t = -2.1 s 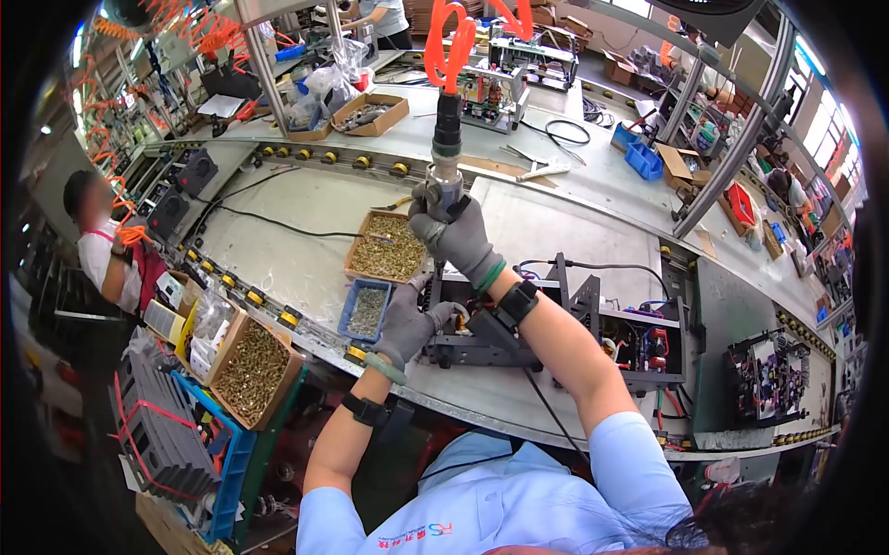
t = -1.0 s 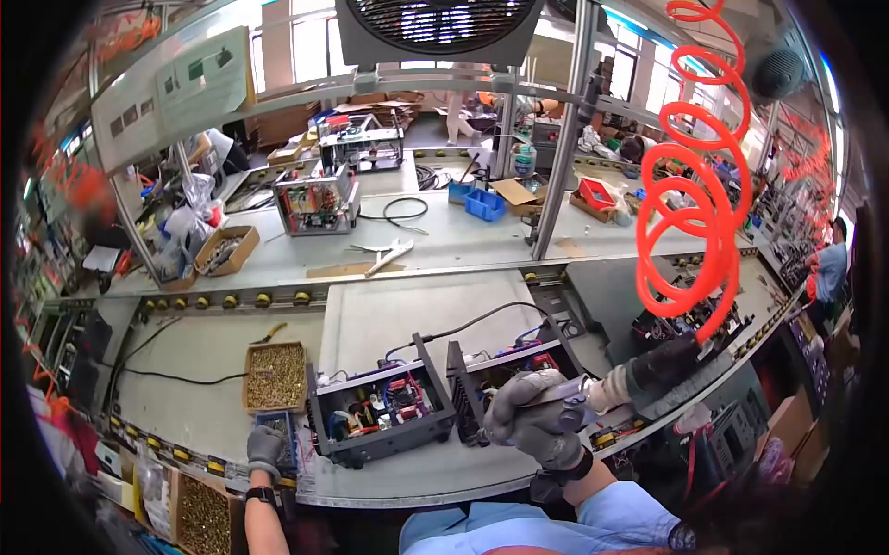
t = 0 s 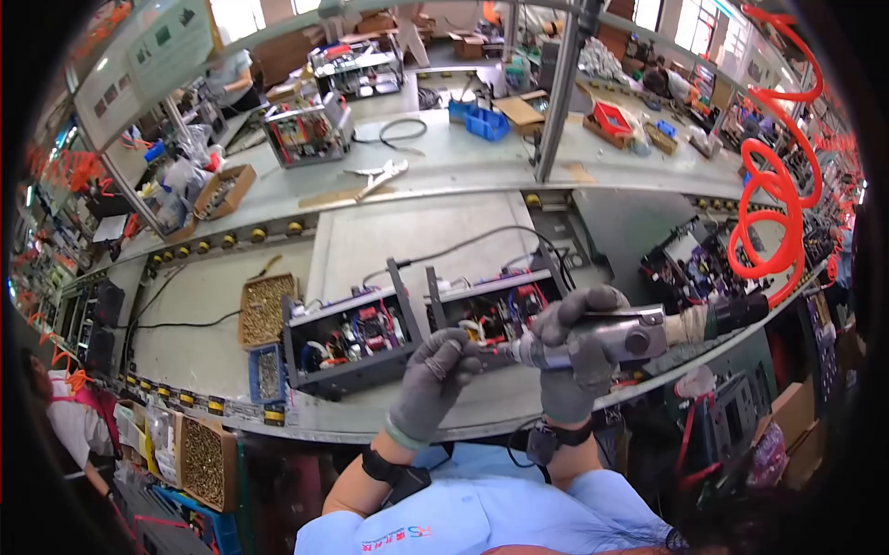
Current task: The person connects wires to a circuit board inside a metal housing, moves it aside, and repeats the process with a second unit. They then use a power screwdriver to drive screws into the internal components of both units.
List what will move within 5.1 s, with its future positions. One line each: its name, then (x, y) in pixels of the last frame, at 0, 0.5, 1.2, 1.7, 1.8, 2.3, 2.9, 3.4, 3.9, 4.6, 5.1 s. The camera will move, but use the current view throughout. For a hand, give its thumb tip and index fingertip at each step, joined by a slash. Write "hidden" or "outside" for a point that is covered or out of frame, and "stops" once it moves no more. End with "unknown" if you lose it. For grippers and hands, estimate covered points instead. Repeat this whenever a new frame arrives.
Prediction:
silver pneumatic screwdriver with orange hose: (622, 336) (602, 329) (602, 341) (597, 343) (593, 314) (468, 211) (450, 217) (545, 230) (579, 280) (605, 313) (600, 312)
left hand: (451, 343)/(462, 335) (441, 340)/(462, 344) (445, 329)/(463, 345) (436, 328)/(454, 341) (442, 334)/(455, 337) (445, 328)/(427, 295) (446, 324)/(429, 295) (421, 310)/(412, 276) (445, 340)/(452, 328) (462, 354)/(471, 338) (462, 354)/(474, 341)
right hand: (585, 352)/(595, 294) (557, 345)/(569, 284) (546, 361)/(565, 295) (539, 360)/(559, 295) (539, 343)/(549, 271) (426, 237)/(432, 208) (411, 248)/(416, 224) (483, 256)/(490, 208) (541, 294)/(544, 238) (565, 335)/(571, 270) (555, 341)/(557, 268)

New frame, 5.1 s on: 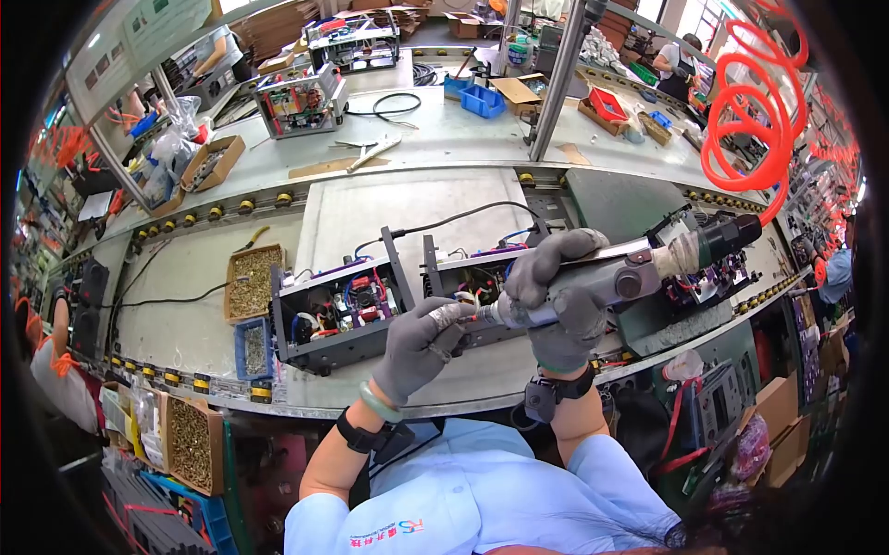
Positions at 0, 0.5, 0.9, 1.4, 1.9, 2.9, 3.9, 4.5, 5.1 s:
silver pneumatic screwdriver with orange hose: (614, 277) (547, 195) (482, 174) (456, 179) (459, 182) (435, 165) (589, 137) (473, 323) (482, 284)
black metal housing with circuit boards: (340, 308) (340, 308) (340, 308) (340, 308) (340, 308) (340, 308) (340, 308) (343, 291) (328, 256)
black metal housing with circuit boards: (489, 286) (489, 286) (489, 286) (489, 286) (489, 286) (489, 286) (489, 286) (498, 263) (486, 214)
left hand: (462, 324)/(475, 310) (438, 289)/(430, 262) (440, 289)/(434, 260) (442, 288)/(436, 257) (443, 289)/(437, 257) (447, 290)/(437, 268) (454, 272)/(438, 263) (346, 331)/(342, 296) (341, 314)/(335, 281)
right hand: (570, 304)/(571, 233) (481, 212)/(496, 173) (434, 197)/(442, 170) (417, 202)/(427, 186) (418, 212)/(426, 194) (408, 198)/(416, 181) (533, 201)/(515, 150) (490, 319)/(483, 309) (492, 297)/(487, 278)

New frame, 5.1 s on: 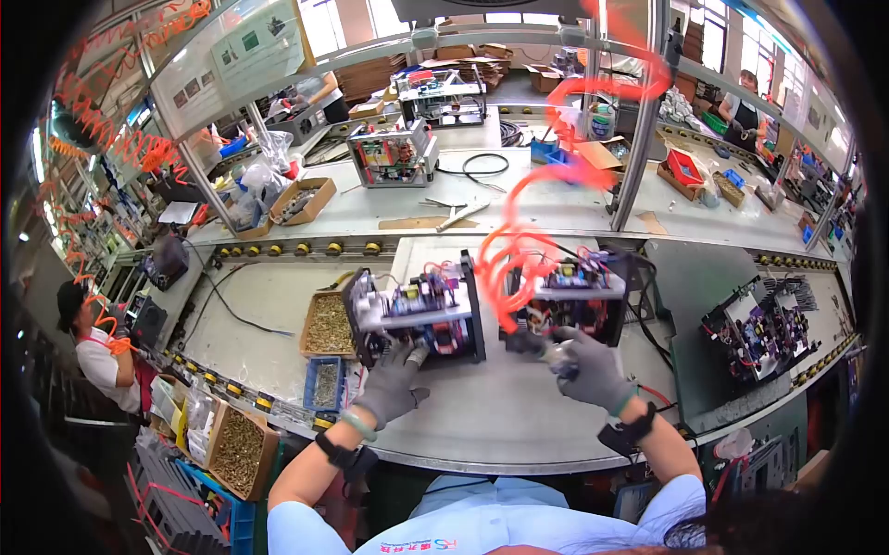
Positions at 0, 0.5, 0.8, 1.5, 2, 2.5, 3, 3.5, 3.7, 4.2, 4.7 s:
silver pneumatic screwdriver with orange hose: (556, 358) (555, 307) (565, 449) (581, 437) (564, 432) (532, 420) (530, 365) (542, 372) (546, 370) (552, 379) (549, 365)
black metal housing with circuit boards: (414, 314) (419, 364) (424, 427) (436, 352) stops
black metal housing with circuit boards: (567, 297) (548, 351) (556, 426) (492, 343) stops
left hand: (419, 370)/(419, 340) (433, 335)/(428, 331) (447, 455)/(433, 422) (322, 366)/(321, 366) (329, 382)/(328, 385) (324, 381)/(324, 385) (383, 407)/(385, 396) (438, 415)/(444, 400) (442, 417)/(448, 403) stops
right hand: (563, 371)/(561, 353) (566, 327)/(575, 319) (572, 465)/(579, 438) (536, 436)/(542, 416) (524, 438)/(538, 415) (504, 430)/(508, 407) (487, 407)/(473, 351) (510, 428)/(482, 359) (516, 429)/(486, 360) (516, 434)/(494, 363) (518, 395)/(503, 339)

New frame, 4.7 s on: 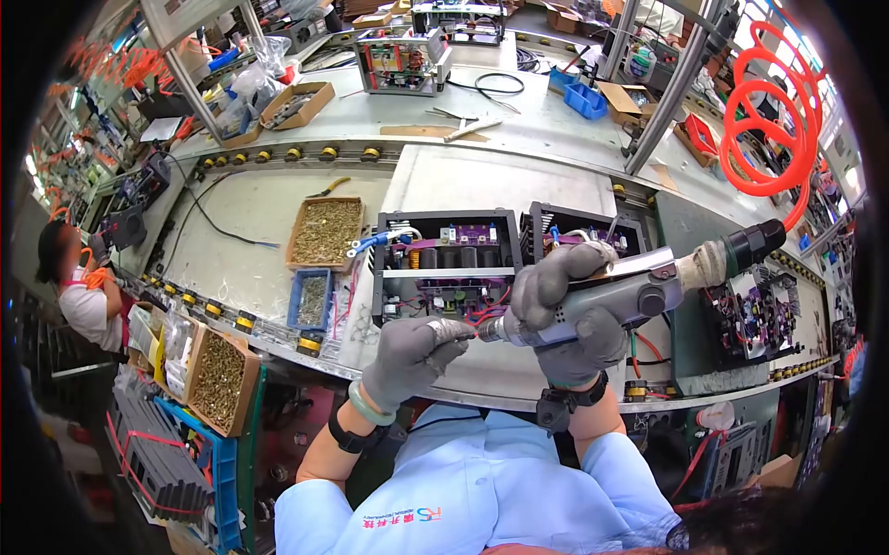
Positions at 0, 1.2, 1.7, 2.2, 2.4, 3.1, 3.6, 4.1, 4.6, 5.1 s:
silver pneumatic screwdriver with orange hose: (632, 291) (617, 289) (604, 308) (591, 321) (589, 300) (436, 179) (378, 176) (346, 190) (378, 189) (660, 318)
left hand: (462, 342)/(468, 329) (468, 351)/(473, 337) (453, 348)/(450, 342) (456, 346)/(454, 336) (460, 342)/(455, 341) (377, 293)/(377, 293) (370, 306)/(369, 307) (371, 306)/(370, 306) (358, 297)/(364, 301) (481, 307)/(497, 316)
right hand: (596, 324)/(575, 253) (595, 300)/(583, 243) (546, 345)/(540, 269) (516, 355)/(509, 287) (527, 324)/(519, 267) (380, 215)/(385, 180) (336, 222)/(338, 191) (318, 236)/(322, 213) (320, 232)/(323, 206) (615, 335)/(614, 274)

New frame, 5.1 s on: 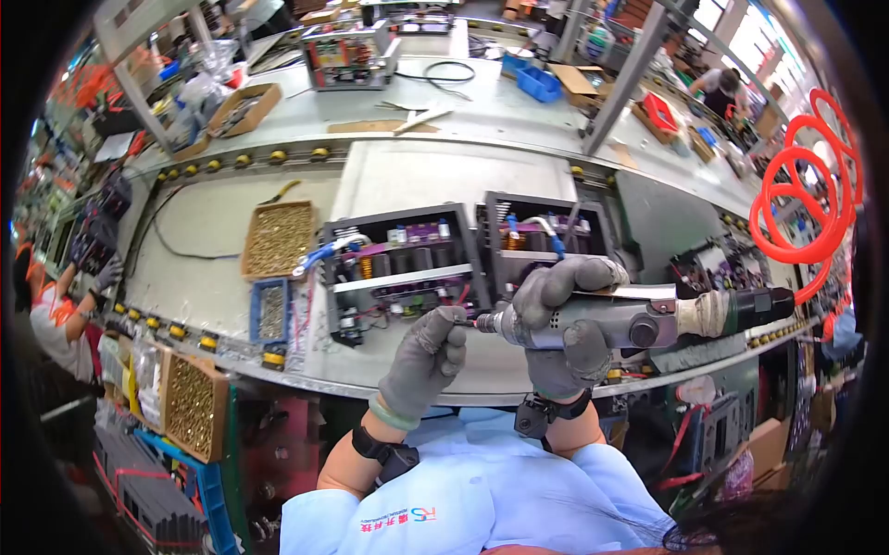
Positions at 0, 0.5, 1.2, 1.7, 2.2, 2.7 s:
silver pneumatic screwdriver with orange hose: (632, 318) (681, 325) (670, 261) (569, 166) (528, 160) (741, 239)
left hand: (438, 309)/(457, 316) (499, 288)/(516, 314) (507, 268)/(508, 270) (518, 265)/(484, 218) (509, 264)/(481, 213) (517, 260)/(492, 207)
right hand: (583, 341)/(578, 272) (640, 343)/(640, 281) (624, 262)/(626, 224) (518, 184)/(529, 161) (490, 186)/(498, 167) (674, 253)/(681, 204)

